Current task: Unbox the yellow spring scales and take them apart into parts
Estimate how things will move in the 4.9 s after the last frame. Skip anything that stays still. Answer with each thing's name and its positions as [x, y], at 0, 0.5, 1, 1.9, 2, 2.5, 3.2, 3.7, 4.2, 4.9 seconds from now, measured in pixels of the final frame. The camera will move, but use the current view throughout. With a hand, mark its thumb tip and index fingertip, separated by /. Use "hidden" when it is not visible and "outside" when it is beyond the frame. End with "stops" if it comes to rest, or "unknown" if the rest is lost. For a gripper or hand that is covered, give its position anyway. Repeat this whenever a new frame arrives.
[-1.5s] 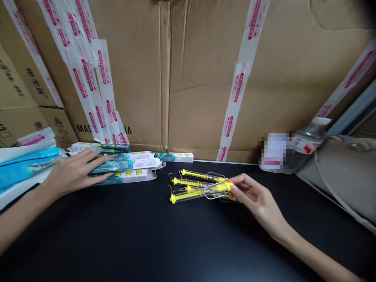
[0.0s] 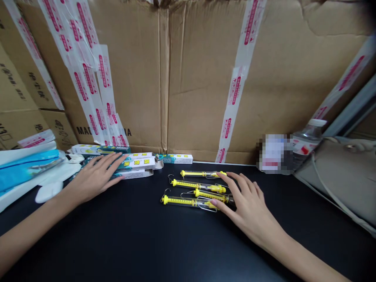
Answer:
teal and white carton: [170, 158] [170, 158] [170, 158] [182, 155] [189, 153] [178, 180] [174, 202] [173, 200] [172, 206] [172, 201]
yellow spring scale: [214, 196] [206, 193] [201, 192] [192, 189] stops
left hand: [123, 177]/[127, 155] [138, 190]/[148, 170] [159, 215]/[170, 188] [160, 216]/[165, 188] [159, 212]/[163, 184] [141, 184]/[143, 166] [152, 189]/[151, 194] [152, 190]/[158, 191] [154, 204]/[156, 199] [155, 200]/[157, 195]
right hand: [214, 199]/[218, 175] [221, 188]/[218, 173] [225, 181]/[221, 169] [198, 155]/[198, 149] [209, 153]/[209, 147] [217, 186]/[212, 178] [212, 207]/[208, 192] [214, 209]/[213, 196] [216, 214]/[217, 210] [216, 207]/[215, 198]

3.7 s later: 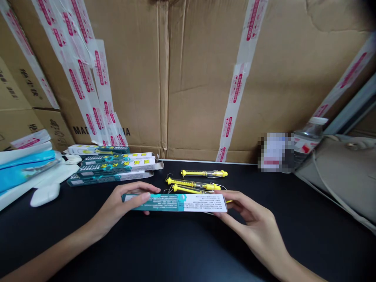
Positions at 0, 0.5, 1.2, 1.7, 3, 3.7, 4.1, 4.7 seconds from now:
teal and white carton: [175, 203] [175, 210] [175, 204] [175, 203] [172, 200] [174, 206] [178, 206] [167, 191]
left hand: [153, 192]/[159, 192] [155, 207]/[157, 201] [156, 202]/[158, 197] [155, 202]/[158, 196] [155, 199]/[155, 197] [156, 206]/[156, 199] [159, 207]/[160, 200] [149, 190]/[149, 186]
right hand: [217, 211]/[216, 197] [219, 216]/[221, 212] [219, 209]/[219, 199] [215, 209]/[218, 199] [219, 201]/[211, 197] [214, 207]/[207, 204] [221, 203]/[213, 206] [243, 178]/[239, 179]

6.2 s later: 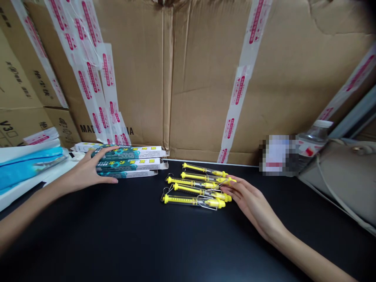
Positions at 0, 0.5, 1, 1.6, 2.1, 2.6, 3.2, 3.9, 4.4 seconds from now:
teal and white carton: [125, 164] [131, 161] [139, 160] [141, 160] stops
teal and white carton: [129, 152] [133, 150] [137, 149] stops
teal and white carton: [125, 174] [129, 171] [137, 168] stops
left hand: [118, 174]/[116, 147] [124, 171]/[120, 147] [133, 168]/[128, 145] [134, 165]/[126, 143] [133, 168]/[117, 141] [131, 169]/[132, 162] [160, 204]/[168, 191] [158, 202]/[166, 192] [158, 204]/[165, 194]
right hand: [229, 180]/[226, 176] [225, 182]/[222, 177] [223, 183]/[222, 176] [222, 183]/[220, 176] [219, 182]/[217, 179] [220, 183]/[216, 179] [217, 174]/[214, 175] [222, 181]/[229, 185] [237, 191]/[225, 173]

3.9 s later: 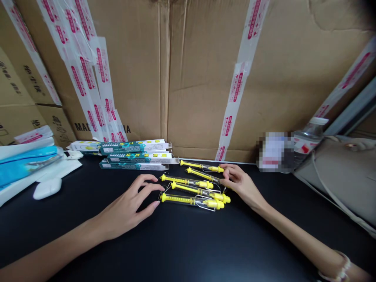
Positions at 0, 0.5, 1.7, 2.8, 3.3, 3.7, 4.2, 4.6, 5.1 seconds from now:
yellow spring scale: [201, 166] [200, 167] [202, 173] [176, 177] [174, 175] stops
yellow spring scale: [187, 182] [187, 182] [188, 183] [174, 195] [170, 187] [164, 185] stops
yellow spring scale: [201, 192] [201, 192] [201, 193] [186, 208] [180, 196] [176, 191] stops
yellow spring scale: [193, 201] [193, 201] [193, 201] [180, 218] [175, 204] [172, 199] [173, 203] [175, 206] [173, 212]
yellow spring scale: [209, 178] [212, 179] [210, 180] [182, 188] [179, 182] [177, 179] stops
left hand: [155, 201]/[163, 191] [155, 203]/[163, 193] [158, 206]/[174, 189] [174, 223]/[182, 186] [172, 209]/[176, 182] [168, 204]/[178, 193] [168, 210]/[177, 199] [170, 210]/[175, 203] [175, 223]/[170, 206]
right hand: [220, 179]/[227, 182] [234, 188]/[223, 170] [220, 181]/[212, 173] [200, 186]/[193, 178] [191, 215]/[188, 184] [196, 204]/[192, 187] [201, 204]/[195, 198] [198, 206]/[198, 200] [200, 206]/[197, 208]

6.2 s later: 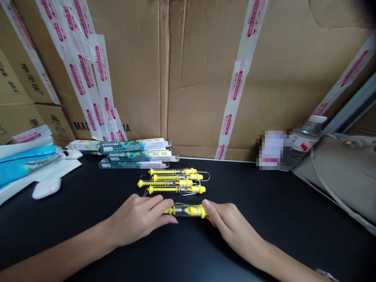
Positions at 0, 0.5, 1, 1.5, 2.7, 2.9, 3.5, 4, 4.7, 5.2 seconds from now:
left hand: [175, 219]/[173, 206] [174, 216]/[173, 209] [177, 213]/[169, 211] [172, 215]/[168, 216] [172, 212]/[168, 214] [172, 213]/[169, 212] stops
right hand: [203, 201]/[215, 224] [205, 204]/[214, 222] [205, 204]/[211, 218] [203, 213]/[210, 224] [200, 204]/[204, 215] [199, 208]/[206, 213] [200, 203]/[204, 215] [199, 206]/[200, 206] [202, 205]/[206, 218] [200, 211]/[205, 213]

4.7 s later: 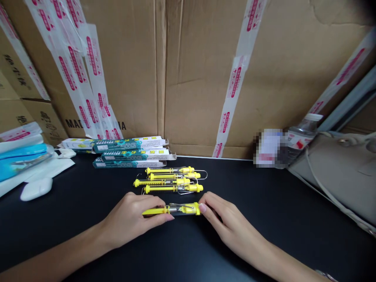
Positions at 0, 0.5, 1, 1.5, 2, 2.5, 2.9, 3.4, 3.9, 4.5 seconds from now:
yellow spring scale: [170, 170] [170, 170] [170, 170] [170, 170] [170, 170] [177, 169] [173, 173] [150, 174] [151, 168] [150, 168]
yellow spring scale: [162, 183] [162, 183] [162, 183] [162, 183] [162, 183] [171, 182] [170, 187] [144, 188] [145, 182] [145, 182]
yellow spring scale: [173, 188] [173, 188] [173, 188] [173, 188] [173, 188] [178, 187] [176, 193] [150, 194] [154, 186] [154, 189]
yellow spring scale: [168, 210] [169, 209] [169, 211] [172, 212] [172, 212] [172, 214] [172, 214] [171, 211] [170, 218] [165, 218]
yellow spring scale: [175, 176] [175, 176] [175, 176] [175, 176] [175, 176] [182, 175] [180, 180] [157, 180] [157, 173] [156, 173]
left hand: [170, 216]/[166, 211] [170, 215]/[167, 211] [171, 217]/[167, 211] [174, 220]/[171, 210] [160, 187]/[169, 186] [188, 198]/[192, 165] [183, 200]/[189, 173] [154, 202]/[164, 174] [158, 187]/[164, 167] [156, 198]/[163, 171]
right hand: [200, 204]/[203, 218] [198, 211]/[203, 212] [196, 218]/[206, 212] [194, 214]/[191, 198] [196, 210]/[190, 209] [195, 209]/[189, 209] [195, 209]/[188, 209] [195, 210]/[189, 208] [195, 216]/[188, 209] [190, 213]/[184, 207]

